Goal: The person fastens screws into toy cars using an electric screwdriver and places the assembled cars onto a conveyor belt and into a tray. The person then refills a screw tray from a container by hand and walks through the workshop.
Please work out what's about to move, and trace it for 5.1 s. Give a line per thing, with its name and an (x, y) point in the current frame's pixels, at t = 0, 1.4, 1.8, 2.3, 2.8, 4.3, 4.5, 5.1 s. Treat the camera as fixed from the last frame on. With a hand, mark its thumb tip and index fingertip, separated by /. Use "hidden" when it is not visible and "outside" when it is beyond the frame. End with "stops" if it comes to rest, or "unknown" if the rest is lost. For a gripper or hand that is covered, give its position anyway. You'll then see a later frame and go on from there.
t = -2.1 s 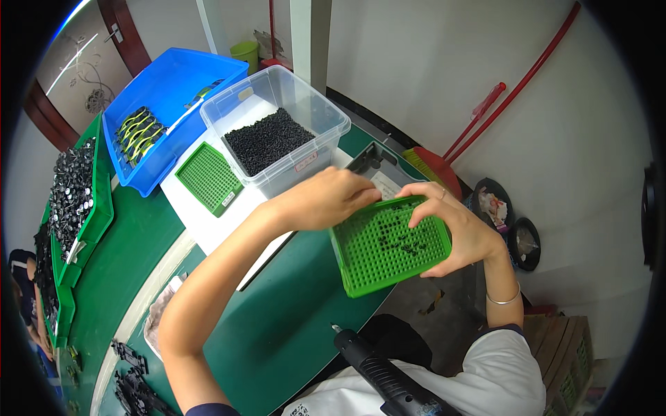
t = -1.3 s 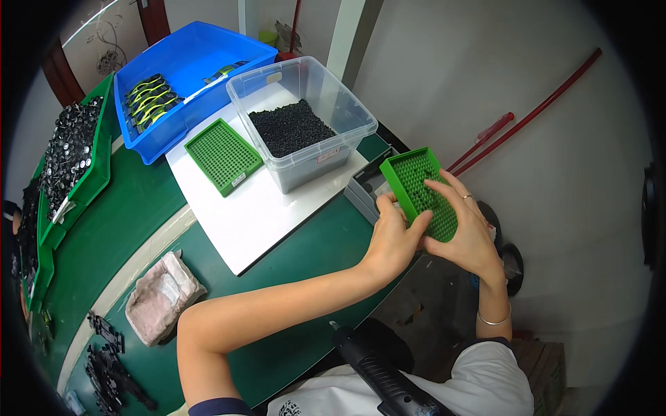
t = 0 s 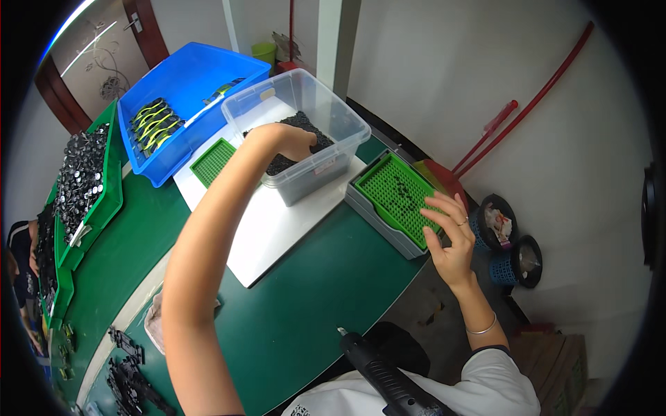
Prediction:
handful of black screws: hidden (250, 93) (288, 115) (338, 149) (385, 184) (393, 198) stops
left hand: (304, 157)/(310, 143) (244, 69)/(248, 76) (393, 114)/(391, 138) (417, 184)/(403, 179) (435, 253)/(424, 200) (313, 155)/(308, 152) (310, 171)/(304, 170) (276, 68)/(282, 83)
right hand: (421, 230)/(421, 213) (397, 260)/(450, 214) (453, 244)/(472, 207) (464, 181)/(424, 173) (463, 187)/(422, 179) stops

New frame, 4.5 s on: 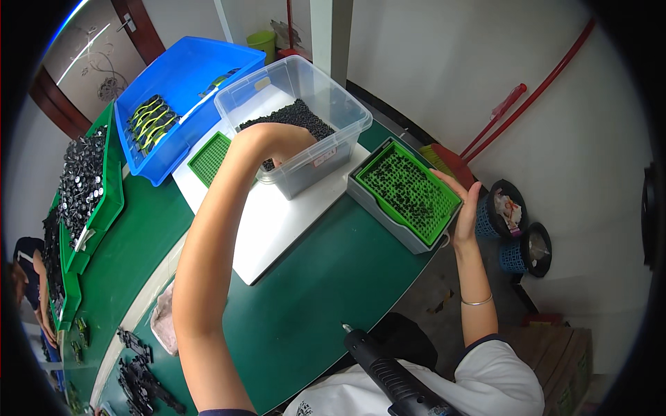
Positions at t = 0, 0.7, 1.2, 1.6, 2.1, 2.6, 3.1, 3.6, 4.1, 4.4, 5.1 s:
green perforated screw tray: (406, 191) (406, 191) (406, 191) (406, 191) (406, 191) (406, 191) (406, 191) (406, 191) (406, 191) (406, 191) (401, 209)
grey plastic box: (402, 200) (402, 200) (402, 200) (402, 200) (402, 200) (402, 200) (402, 200) (402, 200) (402, 200) (402, 200) (397, 215)
left hand: (312, 162)/(307, 161) (270, 57)/(277, 73) (433, 134)/(423, 169) (416, 183)/(408, 180) unknown
right hand: (482, 179)/(430, 172) (477, 178)/(428, 171) (475, 178)/(428, 172) (477, 179)/(428, 173) (477, 179)/(428, 172) (477, 179)/(429, 172) (477, 180)/(428, 173) (476, 179)/(427, 172) (479, 213)/(486, 182) (426, 229)/(469, 187) (411, 257)/(460, 207)

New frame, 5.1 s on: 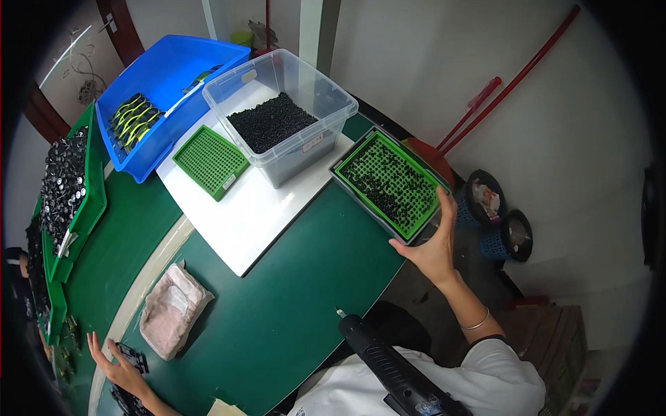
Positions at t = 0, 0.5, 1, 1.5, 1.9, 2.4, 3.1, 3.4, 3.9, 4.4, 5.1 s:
green perforated screw tray: (389, 184) (395, 189) (397, 189) (393, 194) (394, 198) (389, 196) (389, 197) (385, 194) (388, 189) (393, 189) (388, 188)
grey plastic box: (386, 189) (388, 197) (390, 200) (389, 201) (390, 203) (384, 200) stops
left hand: (104, 341)/(92, 333) (292, 241)/(291, 215) (348, 198)/(339, 167) (344, 198)/(337, 171) (409, 221)/(384, 163) (415, 281)/(416, 218) (394, 249)/(391, 183) (398, 284)/(411, 232) (409, 262)/(415, 217) (328, 174)/(321, 160) (327, 192)/(326, 177)
right hand: (396, 239)/(441, 186) (398, 248)/(439, 193) (403, 252)/(441, 193) (399, 252)/(447, 199) (393, 256)/(446, 203) (388, 255)/(444, 202) (388, 253)/(442, 198) (390, 254)/(443, 196) (389, 249)/(444, 193) (399, 251)/(443, 190) (398, 252)/(441, 186)

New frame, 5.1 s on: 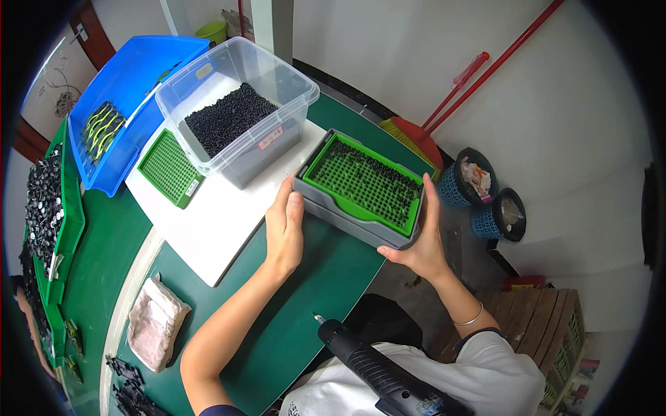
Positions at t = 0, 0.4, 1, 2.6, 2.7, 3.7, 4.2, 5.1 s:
green perforated screw tray: (363, 183) (359, 194) (358, 192) (359, 205) (359, 204) (366, 206) (363, 200) (366, 200)
grey plastic box: (358, 194) (358, 197) (355, 199) (355, 208) (355, 208) (361, 208) stops
left hand: (297, 191)/(297, 172) (285, 191)/(295, 173) (280, 190)/(292, 174) (304, 214)/(294, 174) (306, 211)/(296, 174) (389, 241)/(361, 170) (399, 256)/(373, 187) (400, 269)/(378, 207)
right hand: (381, 249)/(427, 174) (377, 255)/(430, 188) (378, 256)/(425, 180) (369, 270)/(429, 205) (370, 269)/(429, 204) (371, 266)/(427, 204) (370, 263)/(425, 206) (368, 264)/(430, 204)

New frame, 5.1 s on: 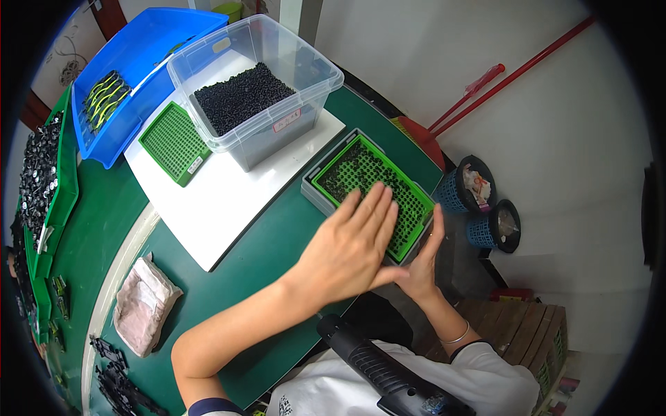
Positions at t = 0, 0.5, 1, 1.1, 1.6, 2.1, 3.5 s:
green perforated screw tray: (373, 196) (368, 200) (370, 193) (370, 191) (366, 192) (366, 191) (391, 187)
grey plastic box: (368, 200) (365, 203) (365, 201) (365, 200) (362, 200) (363, 198) (348, 193)
left hand: (403, 269)/(387, 204) (298, 178)/(301, 153) (291, 179)/(302, 155) (292, 179)/(303, 156) (286, 174)/(303, 158) (296, 179)/(304, 159) (336, 149)/(327, 135)
right hand: (368, 261)/(437, 206) (371, 262)/(442, 211) (376, 261)/(442, 196) (376, 262)/(441, 194) (376, 260)/(443, 193) (373, 260)/(437, 194) (396, 240)/(470, 170)

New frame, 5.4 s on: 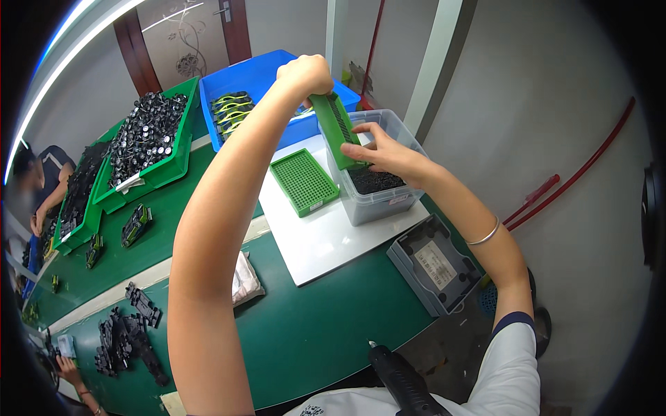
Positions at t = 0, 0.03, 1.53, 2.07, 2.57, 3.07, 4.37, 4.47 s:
green perforated screw tray: (336, 130) (334, 129) (236, 354) (253, 346) (259, 345) stops
black electric screwdriver: (402, 383) (402, 383) (433, 364) (424, 286) (272, 246) (254, 256) (231, 288) (229, 288)
black and lime toy car: (136, 225) (136, 225) (136, 225) (136, 225) (136, 225) (191, 262) (202, 292) (204, 291)
left hand: (325, 91)/(314, 91) (324, 90)/(313, 89) (206, 370)/(196, 353) (221, 356)/(207, 345) (149, 243)/(133, 235) (196, 280)/(184, 260) (218, 308)/(207, 292) (220, 306)/(208, 292)
right hand: (340, 150)/(353, 130) (342, 147)/(353, 132) (413, 384)/(412, 372) (444, 304)/(433, 226) (345, 299)/(285, 135) (326, 291)/(245, 163) (304, 342)/(208, 234) (311, 347)/(197, 220)

